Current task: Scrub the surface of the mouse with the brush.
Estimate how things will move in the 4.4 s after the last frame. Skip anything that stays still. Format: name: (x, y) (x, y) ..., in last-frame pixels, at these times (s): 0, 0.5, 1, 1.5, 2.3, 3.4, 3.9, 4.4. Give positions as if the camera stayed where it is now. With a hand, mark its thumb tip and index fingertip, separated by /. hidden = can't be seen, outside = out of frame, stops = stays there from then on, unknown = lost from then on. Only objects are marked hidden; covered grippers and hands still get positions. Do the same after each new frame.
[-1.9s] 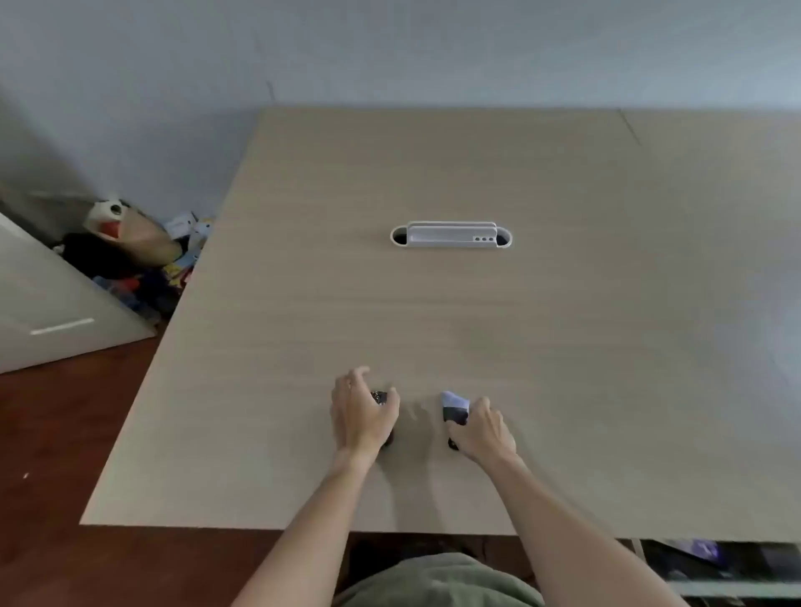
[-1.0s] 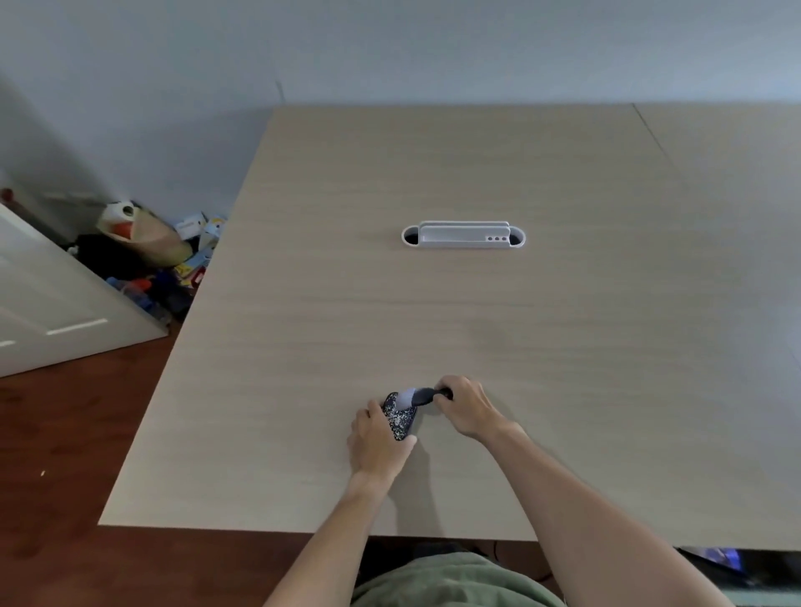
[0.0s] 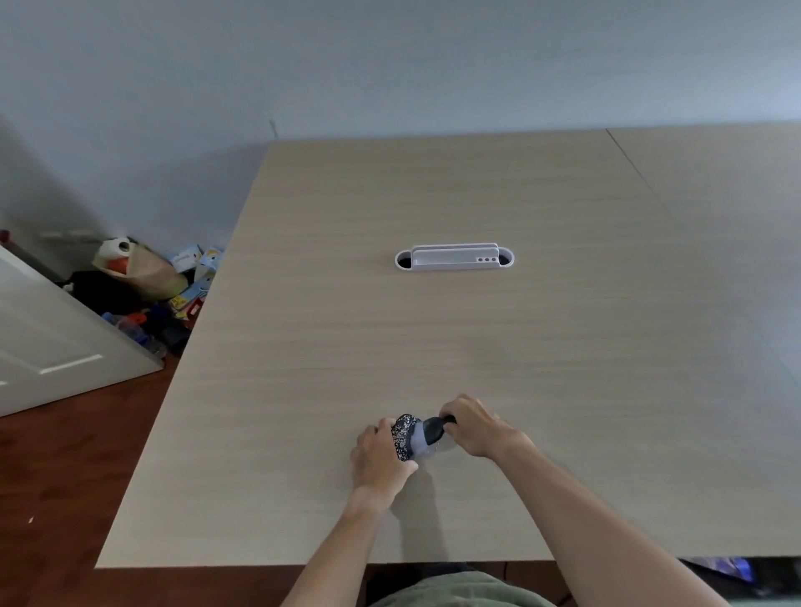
small black brush with pale bristles: (433, 429) (444, 433) (442, 422) (434, 420) (446, 437) (428, 440) (449, 434) (431, 426)
left hand: (414, 463)/(395, 426) (413, 467)/(400, 423) (411, 471)/(395, 432) (407, 472)/(402, 431) (394, 474)/(408, 437) (387, 468)/(405, 440) (391, 473)/(405, 436) (383, 452)/(406, 433)
right hand: (455, 421)/(446, 424) (462, 419)/(458, 421) (463, 415)/(458, 417) (456, 411)/(448, 410) (457, 420)/(452, 425) (445, 435)/(430, 437) (463, 420)/(450, 423) (450, 419)/(439, 418)

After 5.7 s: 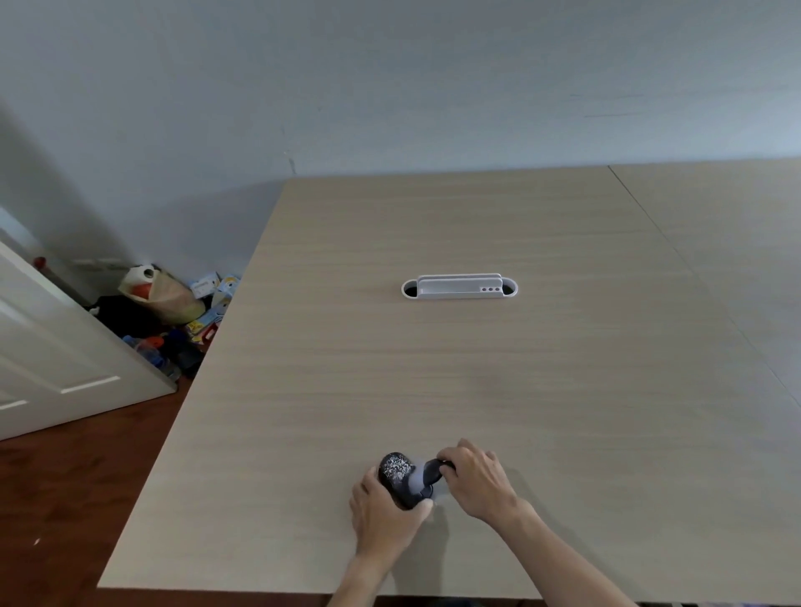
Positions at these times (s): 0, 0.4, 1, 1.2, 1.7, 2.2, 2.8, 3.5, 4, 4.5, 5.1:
black computer mouse: (400, 479) (404, 471) (407, 466) (408, 468) (409, 469) (411, 471) stops
small black brush with pale bristles: (432, 472) (442, 462) (419, 463) (436, 458) (420, 462) (435, 462) (430, 461) (434, 465) (443, 443) (435, 452) (456, 454)
left hand: (429, 503)/(379, 471) (434, 486)/(380, 466) (419, 500)/(395, 473) (414, 500)/(397, 471) (409, 503)/(401, 472) (410, 498)/(400, 468) (413, 506)/(399, 460) stops
right hand: (448, 459)/(440, 461) (456, 452)/(447, 453) (439, 459)/(424, 460) (454, 448)/(444, 450) (440, 453)/(429, 457) (454, 453)/(439, 450) (449, 452)/(440, 458) (462, 464)/(456, 474) (464, 439)/(461, 451) (461, 455)/(464, 457) (479, 458)/(477, 466)

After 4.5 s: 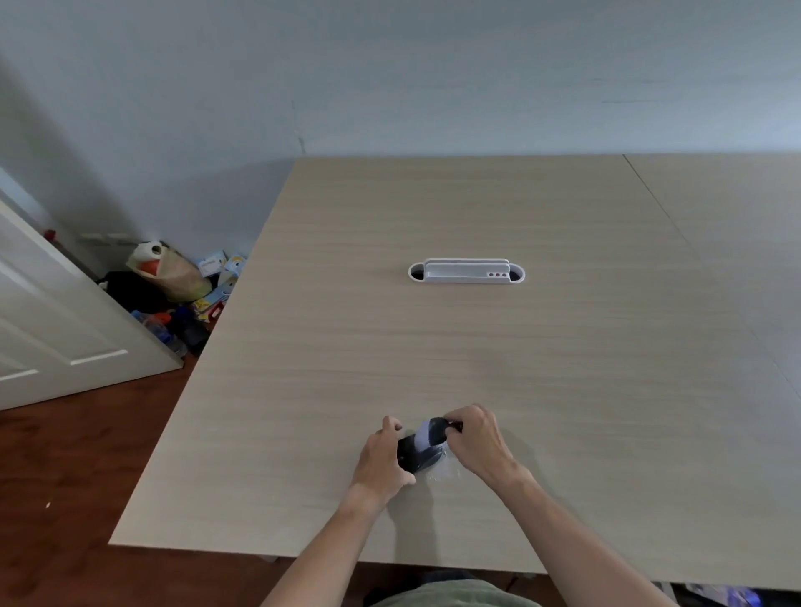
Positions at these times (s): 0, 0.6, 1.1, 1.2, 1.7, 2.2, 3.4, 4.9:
small black brush with pale bristles: (437, 431) (457, 433) (426, 445) (438, 440) (445, 430) stops
left hand: (413, 480)/(399, 434) (412, 481)/(400, 435) (405, 485)/(402, 428) (405, 484)/(404, 424) (396, 479)/(403, 419) (393, 474)/(405, 417) (438, 486)/(387, 444) (436, 483)/(401, 416)
right hand: (462, 435)/(465, 436) (480, 438)/(477, 446) (451, 439)/(448, 449) (457, 432)/(449, 436) (466, 423)/(456, 425) (461, 435)/(455, 441) (467, 434)/(464, 445) (460, 427)/(454, 438)

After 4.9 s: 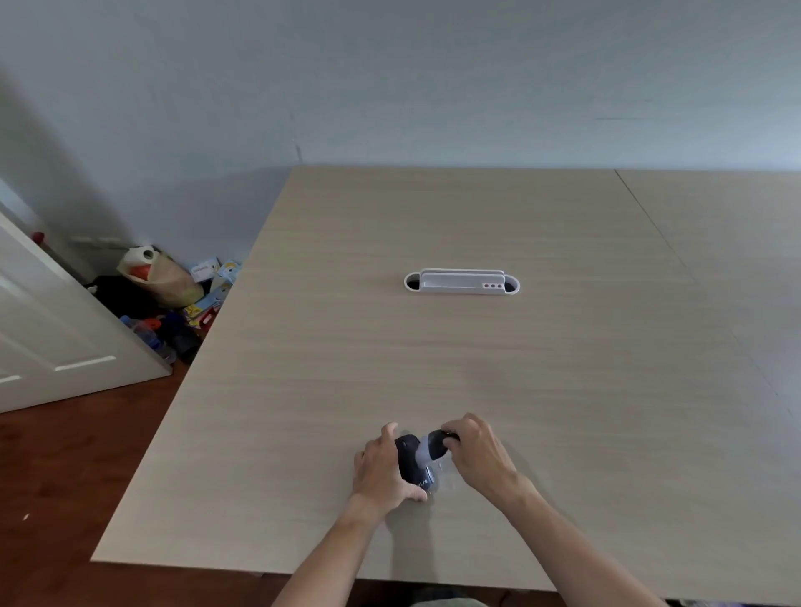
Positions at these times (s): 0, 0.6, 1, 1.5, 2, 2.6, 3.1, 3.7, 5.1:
small black brush with pale bristles: (437, 444) (438, 437) (420, 422) (434, 423) (423, 439) (416, 424) (447, 426) (444, 433) (447, 421)
right hand: (456, 439)/(451, 450) (453, 431)/(444, 434) (438, 418)/(433, 424) (445, 415)/(440, 416) (443, 431)/(432, 440) (434, 421)/(434, 429) (463, 424)/(455, 425) (455, 426)/(447, 431) (464, 432)/(453, 427)

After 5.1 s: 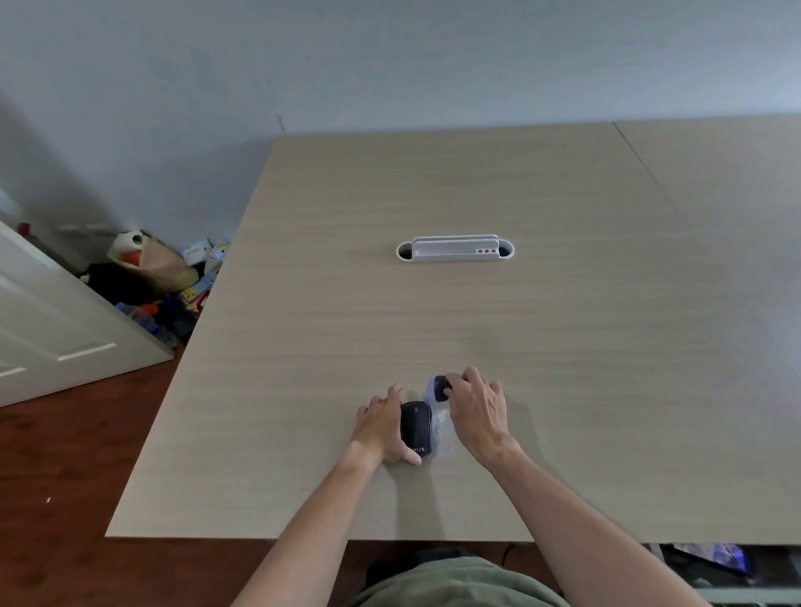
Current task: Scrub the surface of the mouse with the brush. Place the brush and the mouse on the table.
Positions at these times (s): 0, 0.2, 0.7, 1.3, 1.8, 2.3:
small black brush with pale bristles: (442, 388) (433, 398) (411, 396) (440, 416) (441, 416) (441, 444)
left hand: (425, 462)/(398, 385) (424, 462)/(397, 388) (424, 462)/(389, 385) (435, 460)/(429, 388) (433, 462)/(414, 391) (431, 458)/(414, 388)
right hand: (459, 398)/(448, 394) (447, 394)/(439, 396) (422, 397)/(429, 408) (453, 413)/(480, 431) (453, 421)/(478, 443) (455, 440)/(480, 458)

